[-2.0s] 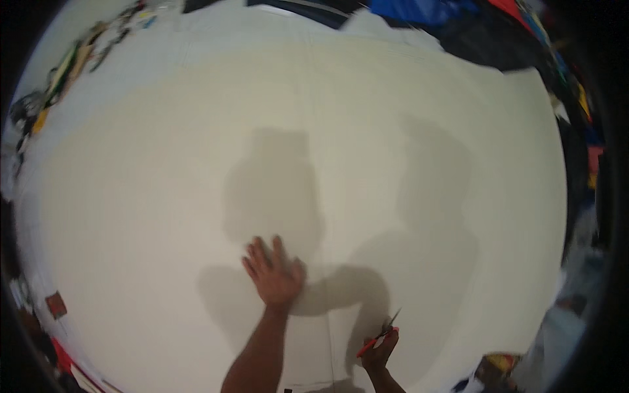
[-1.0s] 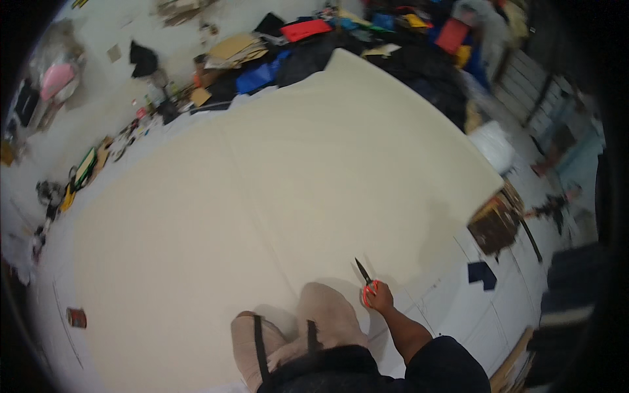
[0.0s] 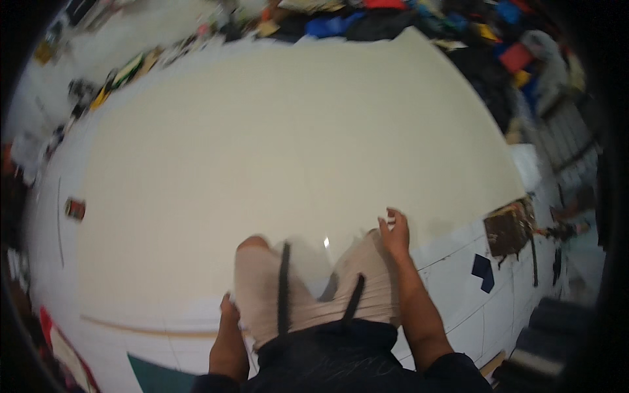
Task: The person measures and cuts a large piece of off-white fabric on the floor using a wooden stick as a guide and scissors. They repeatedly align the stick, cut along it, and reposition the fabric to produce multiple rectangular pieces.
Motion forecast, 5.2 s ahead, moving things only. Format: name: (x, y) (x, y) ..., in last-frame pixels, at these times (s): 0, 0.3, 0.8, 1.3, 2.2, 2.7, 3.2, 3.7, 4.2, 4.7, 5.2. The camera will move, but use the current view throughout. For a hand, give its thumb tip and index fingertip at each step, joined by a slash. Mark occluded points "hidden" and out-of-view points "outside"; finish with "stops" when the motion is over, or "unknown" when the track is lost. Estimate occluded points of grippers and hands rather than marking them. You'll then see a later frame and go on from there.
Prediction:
large off-white fabric sheet: (408, 138) (408, 138) (408, 138) (408, 138) (408, 138) (408, 138) (408, 138) (420, 96) (427, 43) (399, 55) (337, 32)
long wooden stick: (162, 332) (162, 332) (162, 332) (162, 332) (166, 331) (175, 353) stops
left hand: (236, 291)/(245, 293) (241, 299)/(246, 302) (245, 293)/(248, 298) (240, 299)/(239, 298) (235, 326)/(219, 330) (254, 348)/(246, 351) (257, 292)/(240, 284) (320, 329)/(303, 320) (457, 126)/(418, 119) (364, 156)/(347, 169) unknown
right hand: (386, 227)/(394, 217) (321, 272)/(318, 264) (315, 281)/(310, 274) (304, 258)/(301, 240) (336, 219)/(337, 202) (385, 251)/(386, 240) (354, 258)/(359, 248) (471, 177)/(458, 189) (472, 164)/(455, 162) (400, 120)/(403, 122) (420, 62)/(428, 70)

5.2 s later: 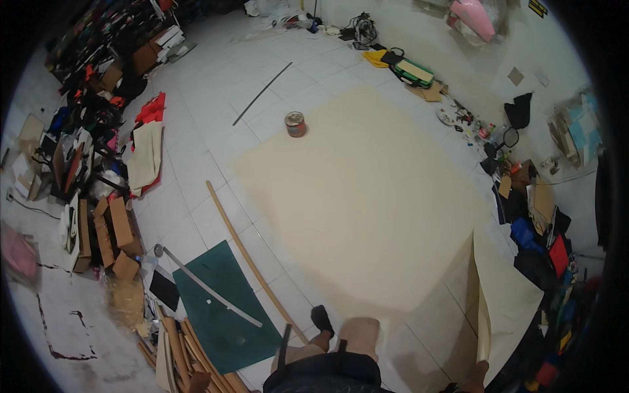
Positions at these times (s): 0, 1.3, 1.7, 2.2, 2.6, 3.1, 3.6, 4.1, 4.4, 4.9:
large off-white fabric sheet: (504, 300) (447, 226) (424, 149) (386, 109) (360, 89) (325, 143) (330, 165) (332, 171) (338, 166) (339, 156)
left hand: (215, 373)/(211, 376) (164, 87)/(164, 89) (220, 65)/(222, 66) (287, 41)/(290, 41) (316, 45)/(319, 47) (323, 85)/(329, 87) (346, 132)/(348, 136) (352, 136)/(353, 139) (342, 109)/(343, 110) (343, 110)/(352, 108)
right hand: (487, 352)/(486, 355) (364, 210)/(366, 221) (338, 151)/(336, 160) (310, 93)/(306, 96) (279, 65)/(276, 68) (241, 119)/(240, 119) (246, 155)/(246, 156) (245, 156)/(245, 159) (252, 156)/(251, 161) (243, 156)/(242, 161)

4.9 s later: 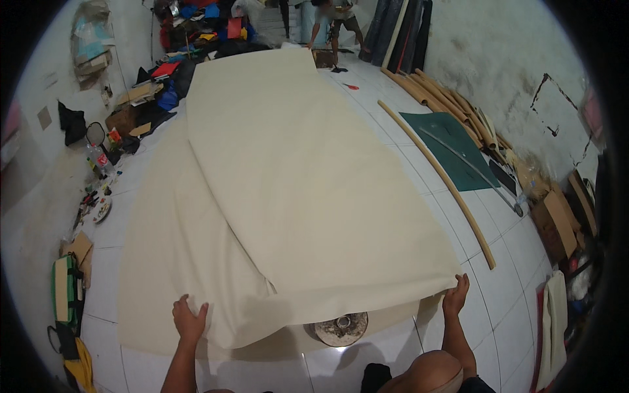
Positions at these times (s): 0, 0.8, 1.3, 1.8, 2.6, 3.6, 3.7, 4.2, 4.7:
large off-white fabric sheet: (295, 192) (277, 180) (278, 187) (266, 184) (257, 189) (271, 184) (270, 183) (274, 183) (276, 182)
left hand: (209, 310)/(189, 301) (159, 283)/(162, 280) (152, 328)/(139, 328) (128, 316)/(128, 316) (133, 345)/(125, 344) (169, 328)/(164, 329) (173, 328)/(170, 327) (175, 329)/(179, 332) (186, 328)/(195, 336)
right hand: (454, 289)/(457, 276) (444, 288)/(446, 280) (452, 289)/(453, 281) (454, 282)/(455, 275) (458, 272)/(460, 266) (441, 270)/(442, 262) (441, 265)/(441, 258) (438, 276)/(443, 268) (452, 265)/(441, 268)

